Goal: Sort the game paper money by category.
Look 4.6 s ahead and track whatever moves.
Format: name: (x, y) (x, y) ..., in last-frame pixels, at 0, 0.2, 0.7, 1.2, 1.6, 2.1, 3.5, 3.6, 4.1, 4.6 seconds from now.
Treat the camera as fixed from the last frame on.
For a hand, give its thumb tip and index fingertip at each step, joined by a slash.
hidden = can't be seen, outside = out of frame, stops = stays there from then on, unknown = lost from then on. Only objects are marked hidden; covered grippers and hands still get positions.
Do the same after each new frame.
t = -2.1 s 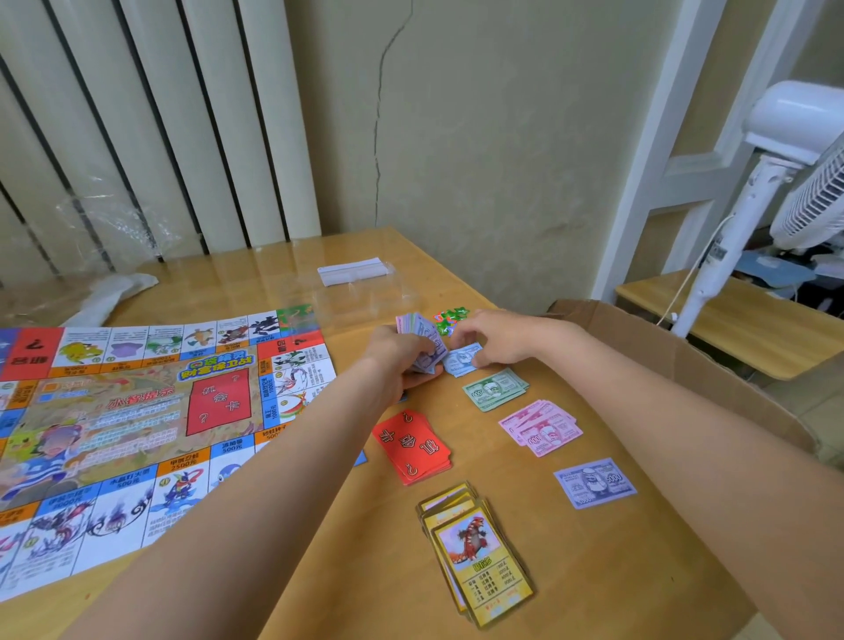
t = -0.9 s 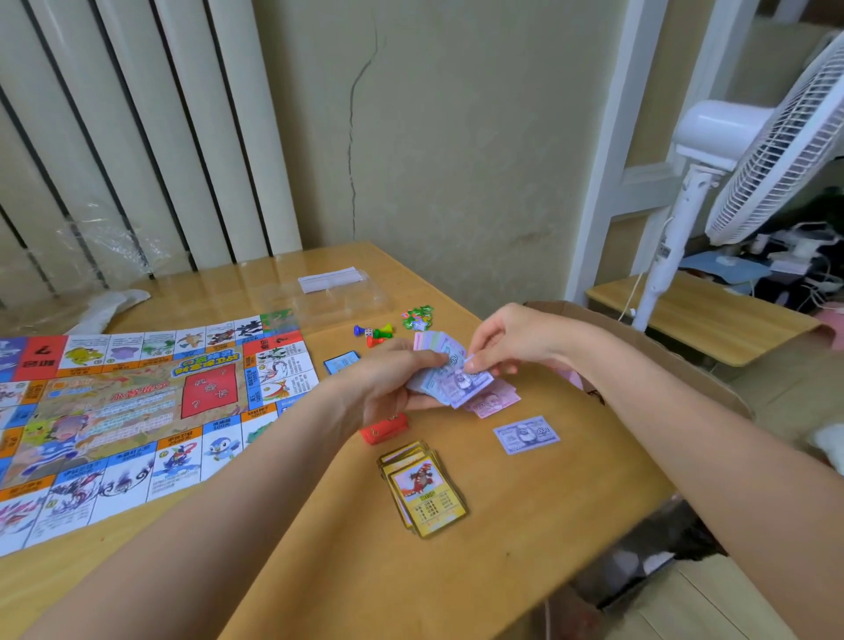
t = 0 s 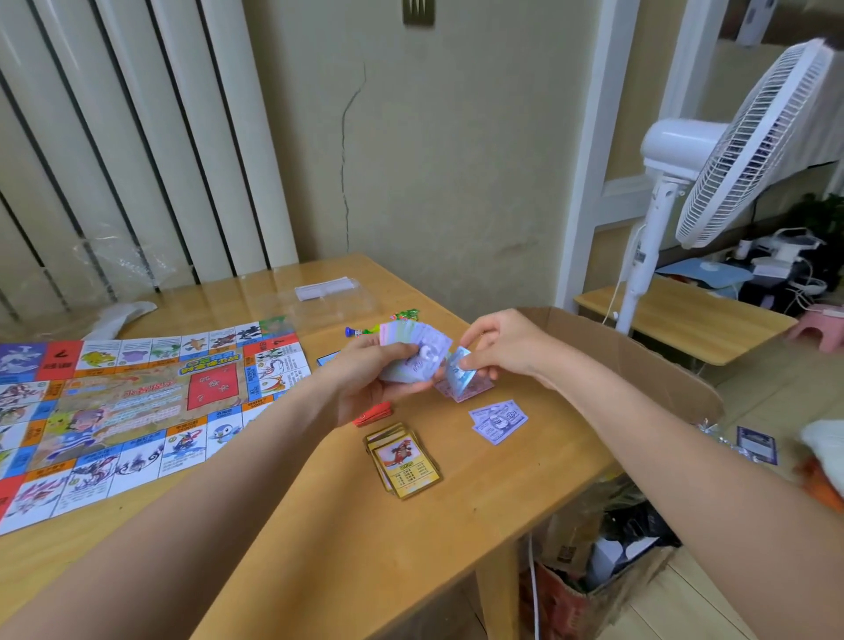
stack of mixed paper money: (414, 351) (408, 361) (380, 341) (358, 328) (365, 332) (392, 337) (466, 398) (452, 382) (382, 322) (355, 325)
blue banknote: (459, 372) (488, 413) (448, 354) (408, 338) hidden hidden (409, 344) (409, 344) hidden hidden
purple banknote: hidden hidden hidden hidden (384, 340) (416, 355) (505, 423) stops
blue banknote: hidden hidden hidden hidden hidden hidden (472, 407) (458, 391) (406, 327) (414, 344)
left hand: (421, 354)/(428, 350) (416, 364)/(421, 357) (384, 339)/(390, 335) (363, 328)/(366, 325) (379, 335)/(378, 327) (401, 350)/(403, 332) (472, 409)/(477, 394) (462, 395)/(463, 379) (390, 316)/(395, 316) (363, 325)/(366, 317)
right hand: (461, 367)/(459, 352) (493, 405)/(488, 393) (452, 348)/(451, 334) (419, 336)/(416, 325) (394, 325)/(400, 323) (428, 349)/(421, 336) (506, 436)/(489, 407) (500, 432)/(481, 404) (421, 323)/(424, 315) (423, 340)/(430, 335)

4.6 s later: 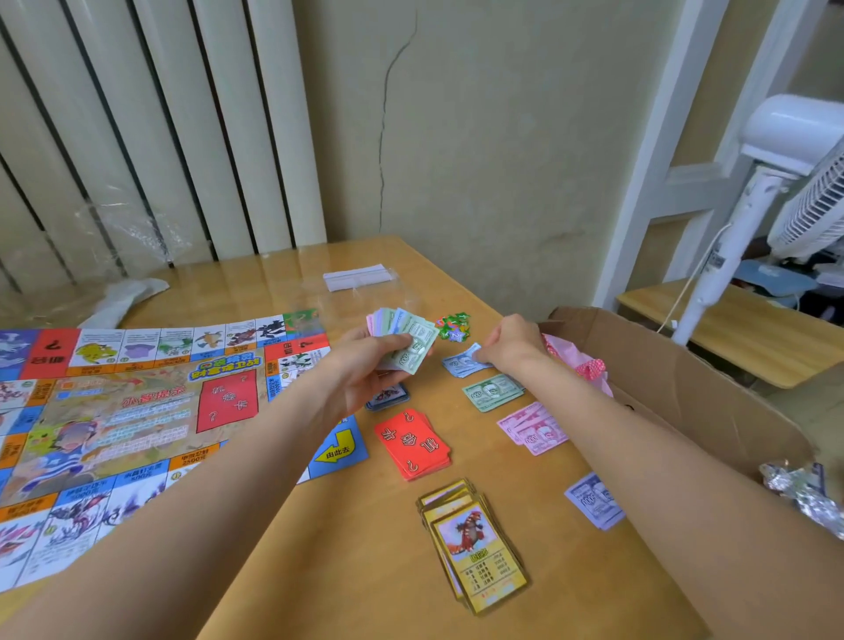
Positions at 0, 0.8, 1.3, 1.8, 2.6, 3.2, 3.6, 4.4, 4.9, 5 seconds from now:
stack of mixed paper money: (402, 339) (424, 350) (437, 377) (440, 360) (417, 346) (424, 343) (428, 346) (434, 352) (439, 380) (446, 387)
green banknote: (414, 344) (456, 368) (490, 391) (500, 391) (500, 391) (500, 391) (500, 391) (500, 391) hidden hidden
green banknotes: hidden hidden hidden hidden (424, 352) (455, 348) (460, 360) (467, 371) (500, 385) (497, 390)
left hand: (413, 341)/(415, 328) (441, 357)/(443, 346) (453, 390)/(447, 372) (464, 375)/(461, 362) (435, 344)/(433, 338) (444, 349)/(448, 342) (455, 346)/(455, 344) (461, 351)/(449, 346) (458, 371)/(448, 367) (467, 377)/(451, 373)
right hand: (478, 357)/(485, 351) (466, 357)/(468, 354) (506, 384)/(522, 378) (470, 350)/(476, 352) (449, 320)/(456, 326) (465, 333)/(461, 327) (467, 351)/(464, 336) (472, 364)/(471, 348) (505, 382)/(525, 375) (502, 377)/(529, 363)

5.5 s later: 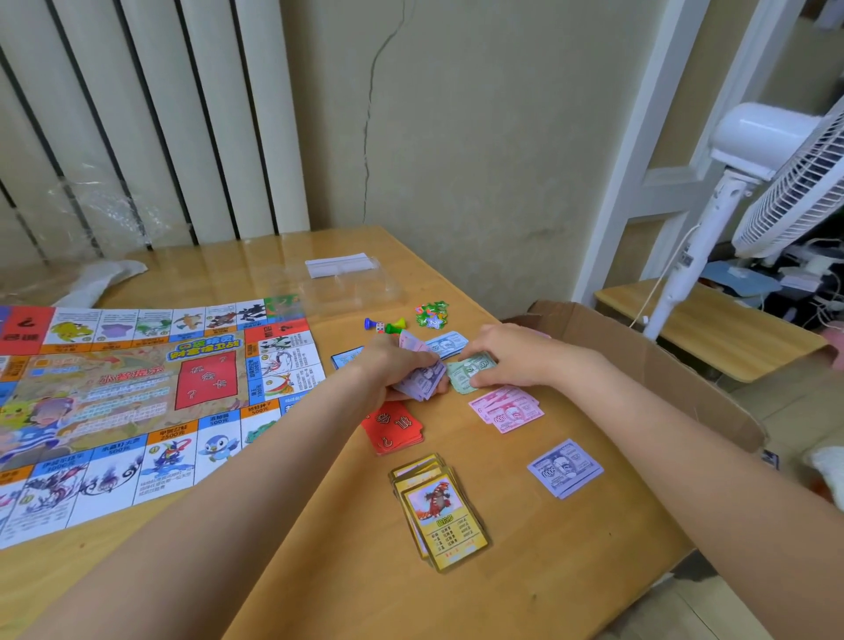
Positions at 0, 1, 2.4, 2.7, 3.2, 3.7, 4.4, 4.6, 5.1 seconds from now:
stack of mixed paper money: (421, 368) (439, 377) (445, 382) (443, 385) (431, 383) (433, 384) (461, 392) (464, 395) (444, 357)
purple banknote: hidden (481, 382) (570, 479) stops
pink banknotes: hidden (450, 375) (473, 393) (478, 392) (473, 399) (507, 409) (511, 414) stops
left hand: (440, 352)/(429, 354) (454, 376)/(469, 378) (461, 390)/(468, 380) (465, 385)/(476, 384) (462, 387)/(464, 378) (464, 385)/(461, 384) (493, 396)/(484, 397) (496, 403)/(483, 399) (467, 326)/(476, 348)
right hand: (468, 378)/(456, 349) (489, 367)/(490, 358) (490, 381)/(487, 369) (490, 379)/(496, 379) (478, 384)/(479, 369) (528, 404)/(541, 408) (527, 427)/(488, 396) (523, 420)/(488, 391) (472, 348)/(464, 323)

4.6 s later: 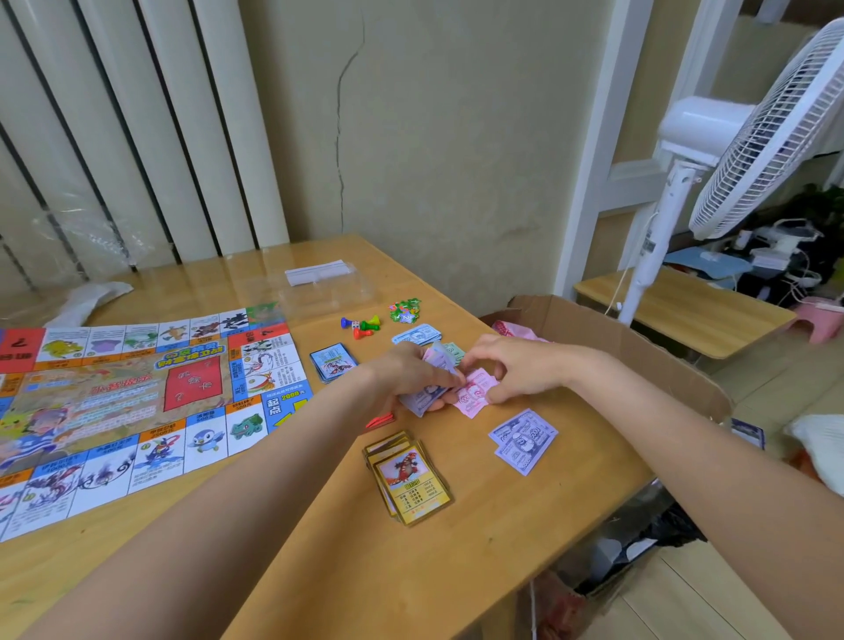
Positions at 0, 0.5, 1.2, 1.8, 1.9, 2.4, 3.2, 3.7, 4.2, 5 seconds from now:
stack of mixed paper money: (431, 377) (408, 342) (424, 383) (436, 367) (442, 365) (457, 418) (426, 354) (354, 306) (371, 322) (389, 346)
purple banknotes: hidden hidden (442, 380) (462, 387) (466, 389) (524, 440) stops
blue banknote: hidden hidden hidden hidden hidden (462, 424) (455, 367) (417, 319) (416, 337) (416, 337)
purple banknotes: hidden hidden hidden hidden hidden hidden hidden (363, 309) (381, 326) (412, 357)
left hand: (460, 382)/(450, 380) (426, 313)/(435, 332) (428, 384)/(451, 384) (450, 380)/(459, 362) (456, 375)/(464, 361) (473, 437)/(473, 432) (436, 359)/(445, 353) (361, 311)/(365, 301) (381, 326)/(383, 316) (405, 347)/(412, 339)
right hand: (486, 396)/(455, 374) (431, 332)/(424, 311) (460, 378)/(449, 357) (470, 383)/(469, 362) (474, 389)/(471, 364) (525, 432)/(533, 416) (461, 363)/(461, 346) (426, 316)/(431, 310) (396, 309)/(404, 308) (419, 348)/(424, 343)

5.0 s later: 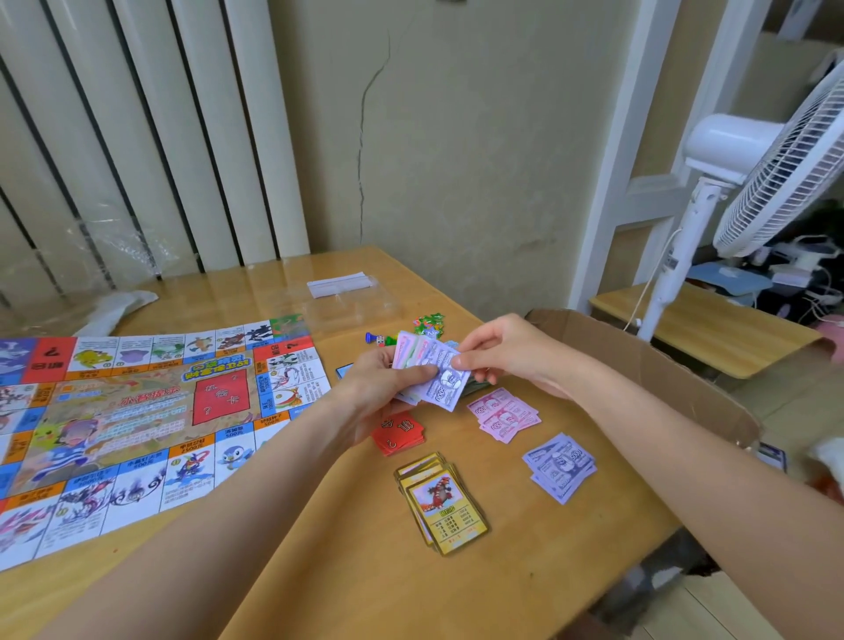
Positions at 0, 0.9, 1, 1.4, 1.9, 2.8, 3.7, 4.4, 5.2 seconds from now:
stack of mixed paper money: (421, 366) (427, 376) (435, 386) (497, 429) (518, 434) (460, 384) (438, 368) (410, 359) (367, 339)
purple banknotes: (444, 377) (491, 399) (513, 415) (555, 464) stops
pink banknote: hidden (434, 378) (442, 388) (502, 431) (520, 438) (476, 394) (509, 420) stops
blue banknote: hidden hidden hidden hidden hidden hidden hidden (415, 362) (435, 344)
left hand: (437, 366)/(443, 359) (439, 375)/(445, 369) (449, 384)/(455, 378) (512, 428)/(520, 425) (530, 434)/(535, 429) (477, 381)/(489, 377) (453, 377)/(459, 367) (413, 354)/(422, 348) (371, 334)/(384, 329)
right hand: (451, 368)/(455, 362) (497, 391)/(499, 385) (520, 406)/(524, 404) (558, 464)/(578, 451) (564, 488)/(538, 443) (483, 380)/(494, 381) (465, 366)/(474, 370) (465, 351)/(480, 351) (442, 339)/(446, 330)

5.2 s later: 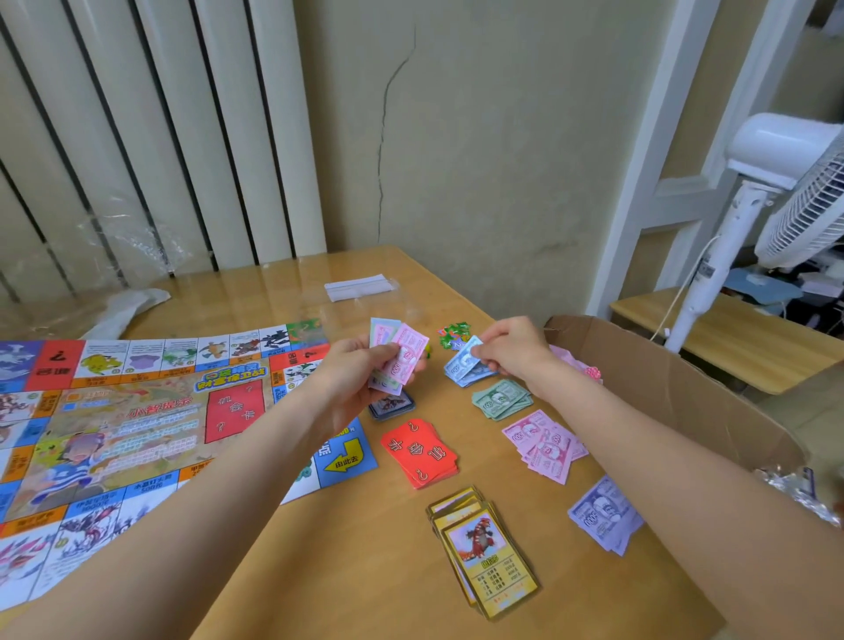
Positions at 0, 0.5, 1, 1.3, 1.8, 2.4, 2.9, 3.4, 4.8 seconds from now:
stack of mixed paper money: (396, 355) (415, 367) (482, 410) (472, 407) (482, 391) (493, 416) (502, 409) (485, 383) (477, 398)
blue banknote: (466, 359) (476, 373) (476, 373) (476, 373) (476, 373) (476, 373) (476, 373) hidden hidden
pink banknote: (405, 355) (441, 375) (514, 402) (536, 432) (552, 450) hidden hidden hidden hidden
pink banknotes: hidden hidden hidden (492, 415) (537, 413) (553, 449) stops
green banknote: hidden hidden hidden hidden (485, 396) (494, 423) (502, 419) (507, 383) hidden
left hand: (399, 349)/(415, 344) (434, 369)/(440, 361) (497, 401)/(518, 401) (483, 409)/(495, 398) (497, 395)/(504, 391) (514, 421)/(512, 412) (523, 413)/(519, 406) (501, 380)/(518, 383) (496, 400)/(505, 395)
right hand: (473, 353)/(476, 343) (450, 338)/(456, 352) (526, 389)/(517, 379) (545, 423)/(537, 411) (541, 398)/(540, 379) (564, 462)/(522, 418) (558, 459)/(530, 426) (511, 371)/(521, 374) (524, 394)/(526, 387)

